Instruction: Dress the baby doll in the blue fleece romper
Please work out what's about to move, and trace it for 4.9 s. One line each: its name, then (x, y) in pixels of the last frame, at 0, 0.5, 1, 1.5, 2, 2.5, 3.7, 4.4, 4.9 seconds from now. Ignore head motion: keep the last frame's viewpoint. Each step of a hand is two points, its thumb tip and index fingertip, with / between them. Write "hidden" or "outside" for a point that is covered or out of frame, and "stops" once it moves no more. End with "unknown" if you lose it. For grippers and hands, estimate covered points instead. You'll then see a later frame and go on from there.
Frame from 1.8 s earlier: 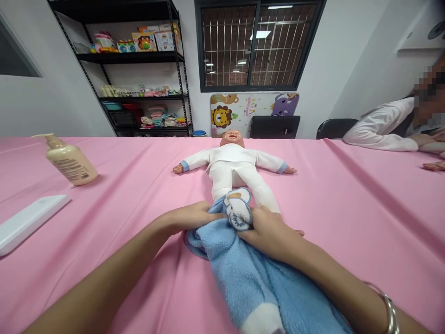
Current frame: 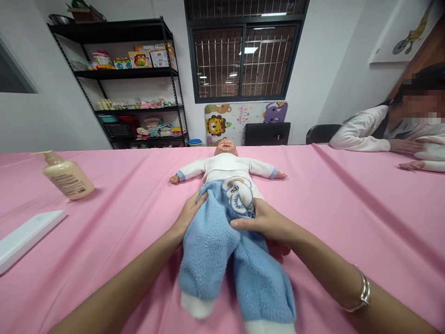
blue fleece romper: (231, 241) (228, 252) (226, 255) (242, 239) (228, 244) (234, 222) (230, 215) (232, 210) (240, 208)
left hand: (213, 192)/(216, 187) (206, 187)/(208, 182) (201, 185)/(210, 184) (227, 207)/(228, 195) (206, 187)/(210, 186) (206, 188)/(210, 186) (215, 189)/(216, 186) (204, 189)/(196, 180) (229, 211)/(217, 219)
right hand: (231, 224)/(225, 200) (243, 266)/(216, 223) (244, 291)/(228, 262) (239, 212)/(232, 200) (228, 234)/(221, 209) (241, 212)/(233, 195) (231, 218)/(226, 198) (244, 191)/(246, 193) (262, 169)/(259, 189)

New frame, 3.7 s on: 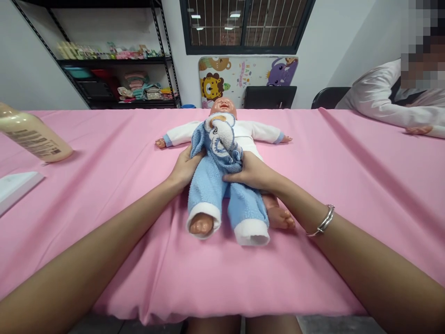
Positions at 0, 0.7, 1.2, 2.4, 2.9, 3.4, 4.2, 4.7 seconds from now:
blue fleece romper: (222, 176) (225, 171) (234, 167) (244, 195) (244, 201) (225, 170) (235, 175) (229, 169)
baby doll: (233, 144) (233, 144) (233, 144) hidden (225, 143) (225, 137) (228, 138) (227, 141)
left hand: (207, 149)/(208, 146) (194, 150)/(185, 139) (221, 171)/(208, 179) (238, 189)/(246, 198) (237, 186)/(251, 185) (225, 147)/(230, 146) (235, 150)/(235, 145) (208, 159)/(207, 150)
right hand: (223, 178)/(218, 159) (239, 149)/(240, 154) (263, 118)/(256, 147) unknown

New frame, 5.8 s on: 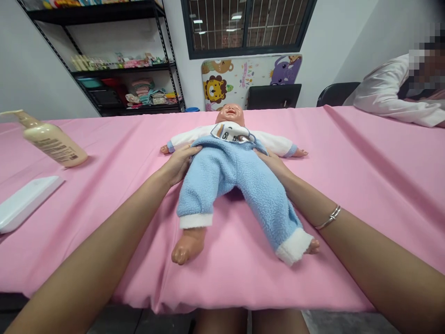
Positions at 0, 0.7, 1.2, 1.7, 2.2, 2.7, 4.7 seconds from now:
blue fleece romper: (233, 172) (223, 171) (224, 170) (227, 171) (229, 174) (232, 177) (241, 185)
baby doll: (232, 147) (227, 151) (228, 150) (229, 149) (228, 151) (229, 151) (233, 158)
left hand: (206, 148)/(208, 148) (265, 266)/(284, 241) (275, 231)/(274, 232) (277, 246)/(274, 247) (204, 145)/(203, 146) (210, 161)/(212, 158) (198, 139)/(194, 149)

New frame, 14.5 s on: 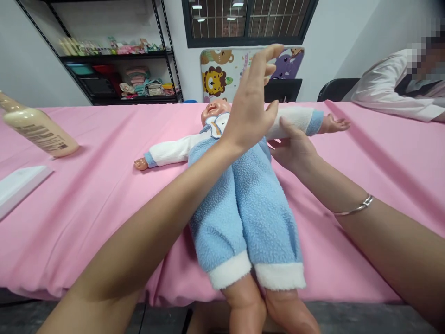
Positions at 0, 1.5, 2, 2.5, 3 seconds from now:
blue fleece romper: (240, 190) (247, 179) (245, 178) (241, 177) (238, 176)
left hand: (265, 103)/(282, 52) (207, 156)/(196, 165) (216, 146)/(213, 150) (209, 141)/(203, 150) (207, 135)/(198, 149)

